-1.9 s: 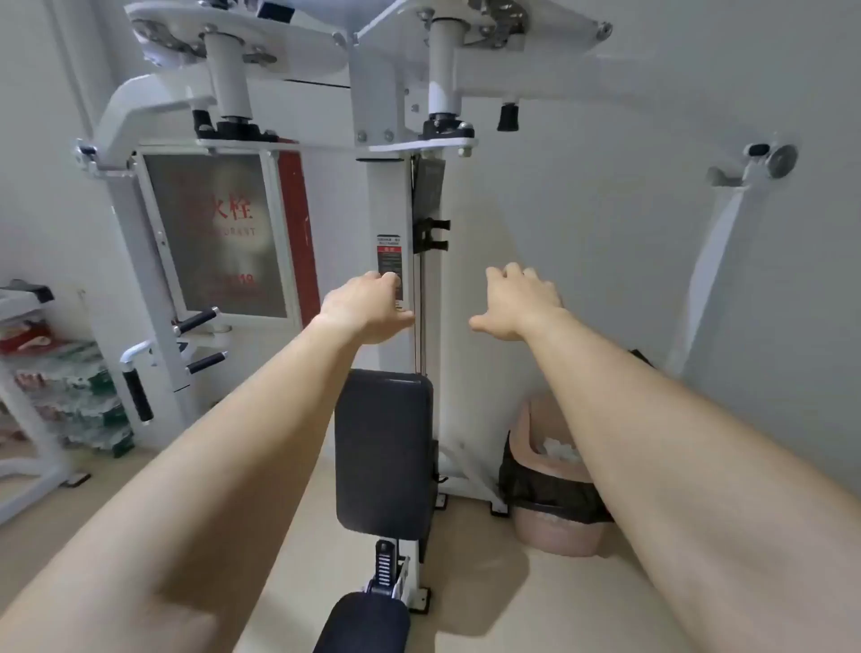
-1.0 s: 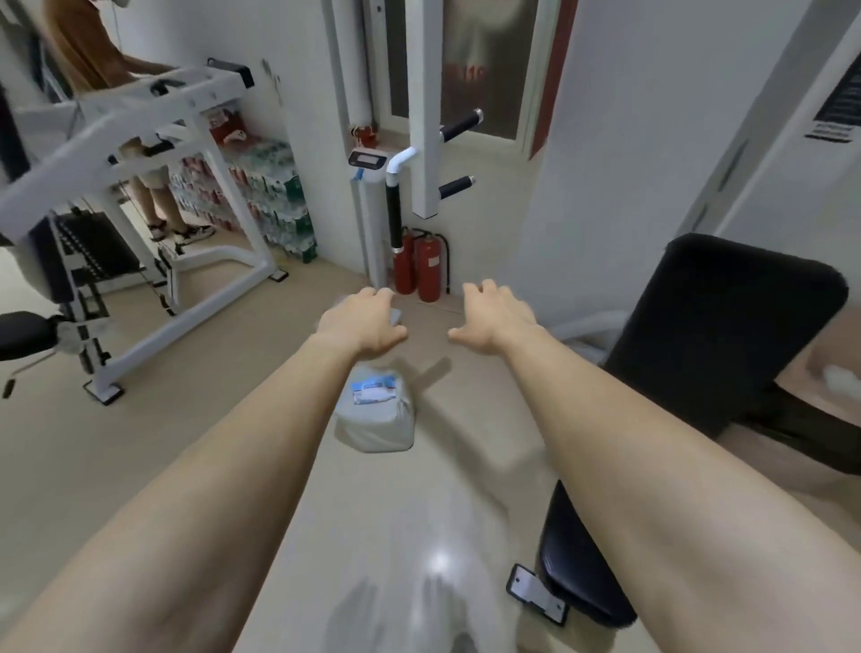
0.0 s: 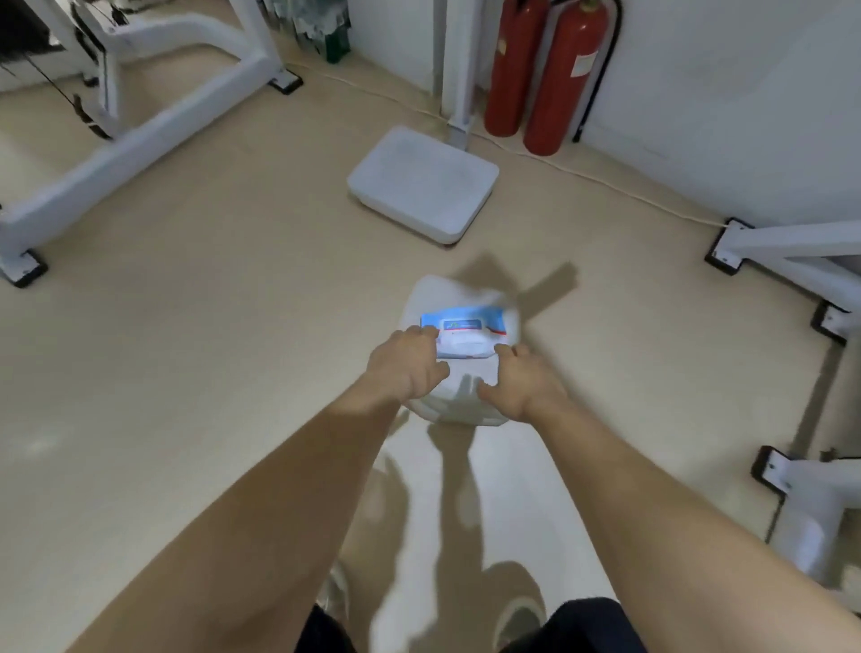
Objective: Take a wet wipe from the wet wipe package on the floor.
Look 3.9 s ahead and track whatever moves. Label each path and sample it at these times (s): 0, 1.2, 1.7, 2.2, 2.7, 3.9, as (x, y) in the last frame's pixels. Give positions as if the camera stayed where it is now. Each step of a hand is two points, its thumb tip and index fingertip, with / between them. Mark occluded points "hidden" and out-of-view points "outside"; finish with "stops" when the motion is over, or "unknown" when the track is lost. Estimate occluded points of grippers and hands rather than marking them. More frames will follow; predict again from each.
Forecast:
white wet wipe: hidden hidden hidden (457, 329) (496, 314) (520, 320)
left hand: (440, 364)/(431, 337) (446, 311)/(449, 306) (454, 334)/(451, 326) (448, 336)/(451, 329) (458, 333)/(454, 316) (497, 303)/(507, 303)
right hand: (477, 380)/(499, 351) (477, 351)/(478, 331) (472, 341)/(462, 322) (467, 325)/(462, 327) (506, 303)/(502, 305) (523, 315)/(525, 305)

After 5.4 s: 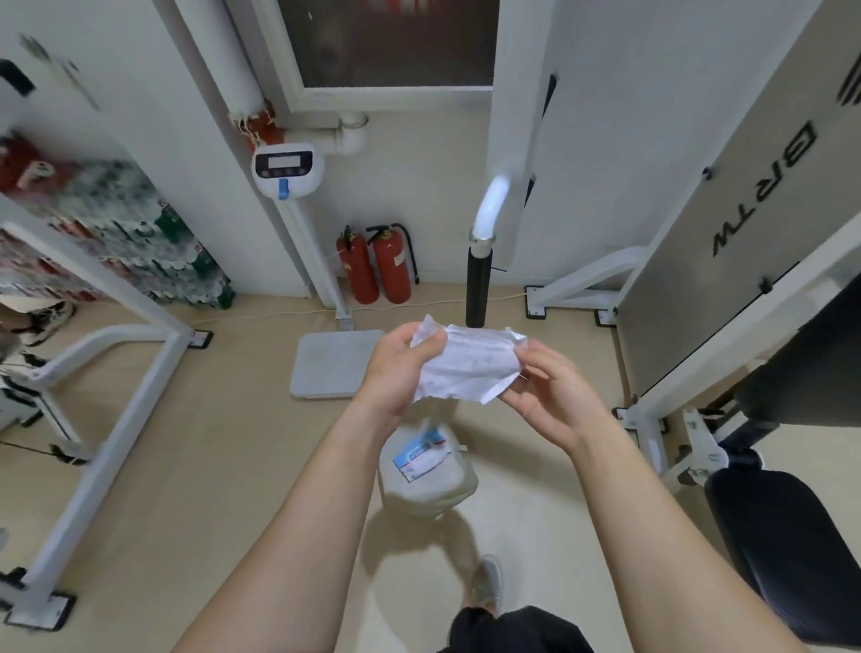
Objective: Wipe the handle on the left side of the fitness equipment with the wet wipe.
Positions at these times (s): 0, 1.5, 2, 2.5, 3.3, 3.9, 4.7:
white wet wipe: (468, 362) (511, 293) (484, 284) (476, 283) (465, 268) (471, 274) (481, 302)
white machine arm with black handles: (509, 182) (509, 182) (511, 176) (506, 180) (492, 169) (486, 166) (503, 178)
left hand: (444, 334)/(448, 338) (464, 253)/(465, 248) (469, 265)/(479, 242) (469, 254)/(492, 231) (467, 246)/(467, 220) (452, 277)/(469, 265) (496, 233)/(504, 240)
right hand: (507, 353)/(497, 343) (564, 312)/(565, 295) (523, 251)/(522, 227) (506, 252)/(516, 253) (511, 249)/(492, 235) (462, 297)/(473, 255) (462, 287)/(472, 306)

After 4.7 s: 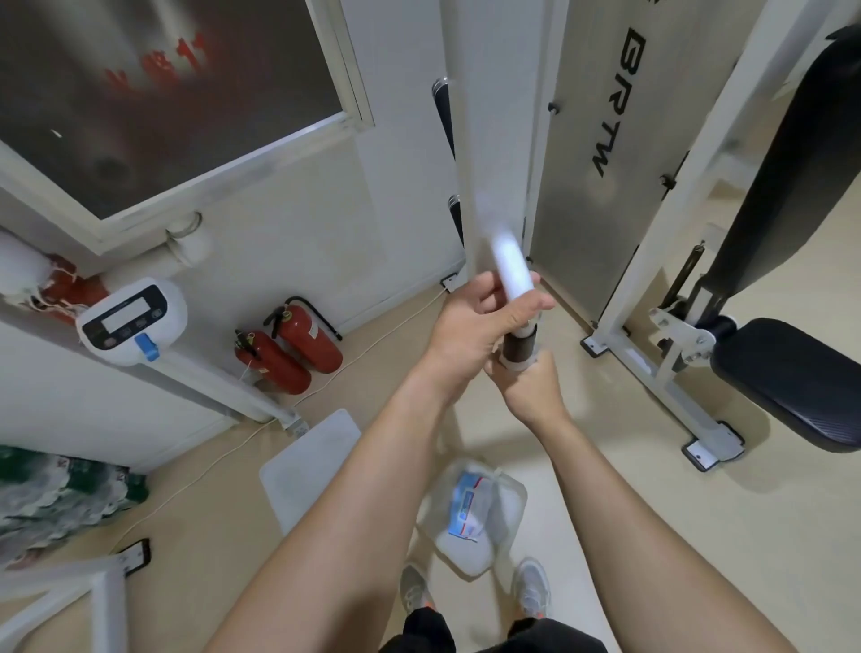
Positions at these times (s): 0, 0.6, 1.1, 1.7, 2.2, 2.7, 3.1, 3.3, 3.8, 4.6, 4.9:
white wet wipe: (518, 365) (531, 359) (558, 324) (561, 327) (529, 366) (526, 365) (538, 363) (528, 387) (428, 426) (383, 364) (369, 344)
white machine arm with black handles: (496, 229) (509, 224) (520, 220) (515, 226) (510, 223) (505, 221) (512, 221) (509, 224) (491, 224) stops
left hand: (544, 300)/(532, 295) (559, 299)/(550, 280) (575, 299)/(561, 278) (569, 308)/(554, 286) (559, 305)/(548, 286) (557, 302)/(549, 280) (559, 309)/(553, 288) (548, 307)/(544, 295) (420, 405)/(408, 399) (362, 355)/(367, 354) (369, 340)/(372, 335)
right hand: (486, 360)/(509, 373) (500, 353)/(524, 369) (514, 322)/(531, 333) (508, 340)/(527, 349) (501, 369)/(526, 373) (501, 367)/(527, 376) (505, 360)/(529, 371) (505, 388)/(521, 397) (431, 374)/(422, 391) (396, 355)/(393, 355) (377, 332)/(368, 337)

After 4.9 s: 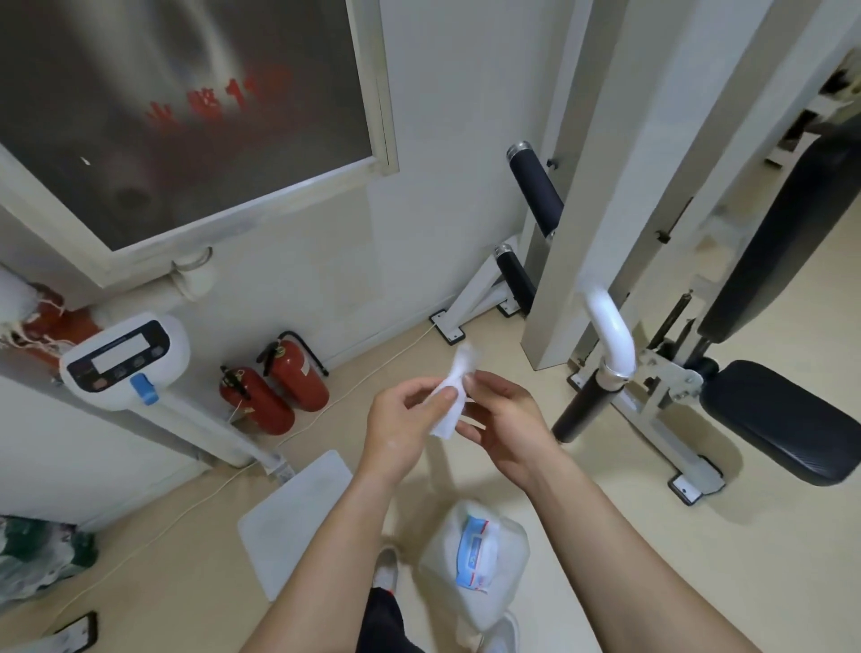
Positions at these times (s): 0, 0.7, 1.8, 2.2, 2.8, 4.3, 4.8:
white wet wipe: (452, 394) (400, 333) (480, 294) (493, 300) (524, 283) (529, 271) (527, 276)
white machine arm with black handles: (579, 285) (579, 285) (579, 285) (579, 285) (579, 285) (579, 285) (601, 279)
left hand: (451, 391)/(453, 385) (403, 326)/(404, 329) (510, 249)/(506, 254) (537, 264)/(530, 270) (526, 240)/(519, 269) (506, 257)/(506, 261) (531, 249)/(526, 274)
right hand: (461, 382)/(454, 388) (424, 357)/(454, 336) (462, 309)/(461, 306) (468, 319)/(465, 312) (501, 305)/(502, 300) (509, 271)/(538, 267) (491, 308)/(498, 290)

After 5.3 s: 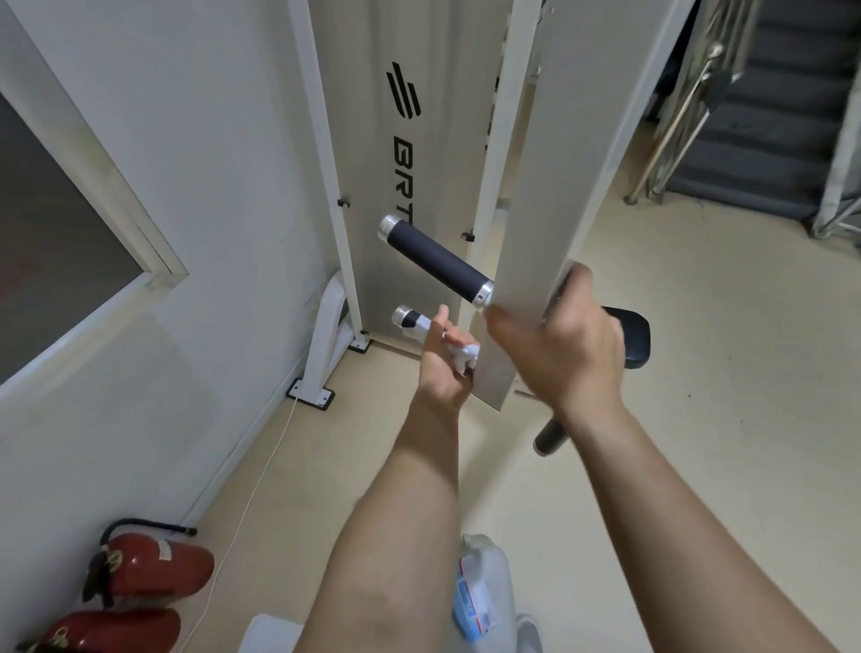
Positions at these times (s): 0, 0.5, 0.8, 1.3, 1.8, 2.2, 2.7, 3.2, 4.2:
white wet wipe: (451, 343) (431, 338) (451, 344) (443, 353) (443, 363) (429, 352) (420, 345) (431, 340) (437, 339)
white machine arm with black handles: (518, 310) (509, 297) (518, 301) (512, 304) (512, 305) (504, 306) (501, 314) (518, 311) (516, 308)
left hand: (450, 310)/(444, 336) (435, 305)/(422, 329) (445, 318)/(429, 331) (451, 327)/(433, 340) (460, 334)/(438, 349) (434, 320)/(413, 343) (412, 312)/(398, 331) (419, 313)/(409, 326) (430, 319)/(417, 331)
right hand: (490, 303)/(542, 286) (477, 292)/(535, 285) (483, 298)/(548, 295) (476, 302)/(540, 295) (477, 304)/(541, 301) (467, 301)/(534, 300) (466, 308)/(535, 308) (481, 302)/(547, 303) (483, 298)/(548, 299)

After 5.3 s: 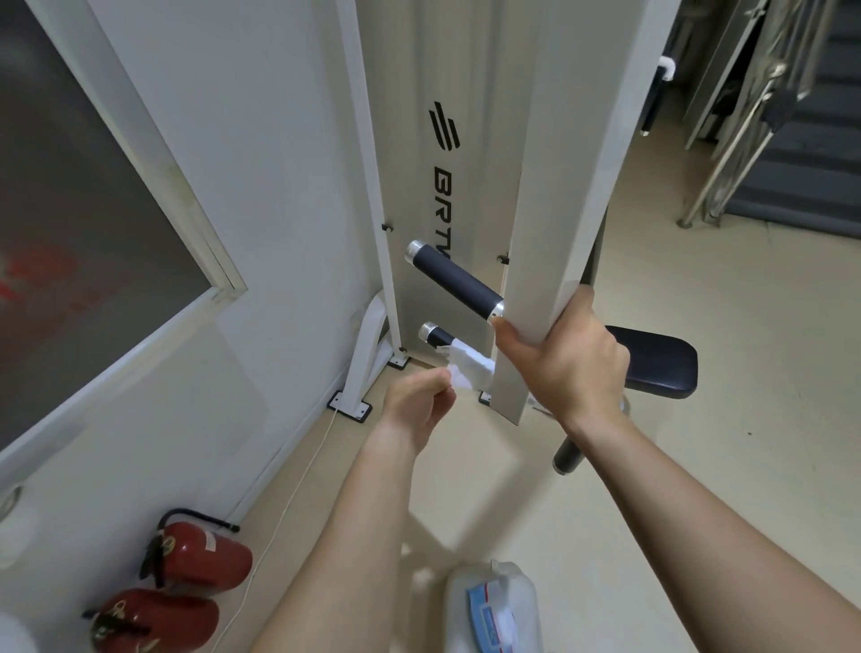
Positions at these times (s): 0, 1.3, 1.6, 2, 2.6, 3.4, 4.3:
white wet wipe: (465, 366) (423, 312) (446, 278) (438, 277) (456, 276) (444, 280) (433, 283)
white machine arm with black handles: (530, 324) (517, 336) (517, 336) (517, 336) (517, 336) (518, 327) (531, 338)
left hand: (450, 382)/(442, 384) (401, 265)/(412, 258) (409, 247)/(422, 246) (409, 288)/(420, 291) (431, 255)/(439, 255) (442, 241)/(446, 238) (490, 299)/(474, 310)
right hand: (502, 314)/(564, 313) (574, 298)/(563, 305) (462, 234)/(446, 232) (435, 263)/(430, 253) (448, 245)/(453, 255) (559, 221)/(515, 245) (576, 234)/(541, 264)

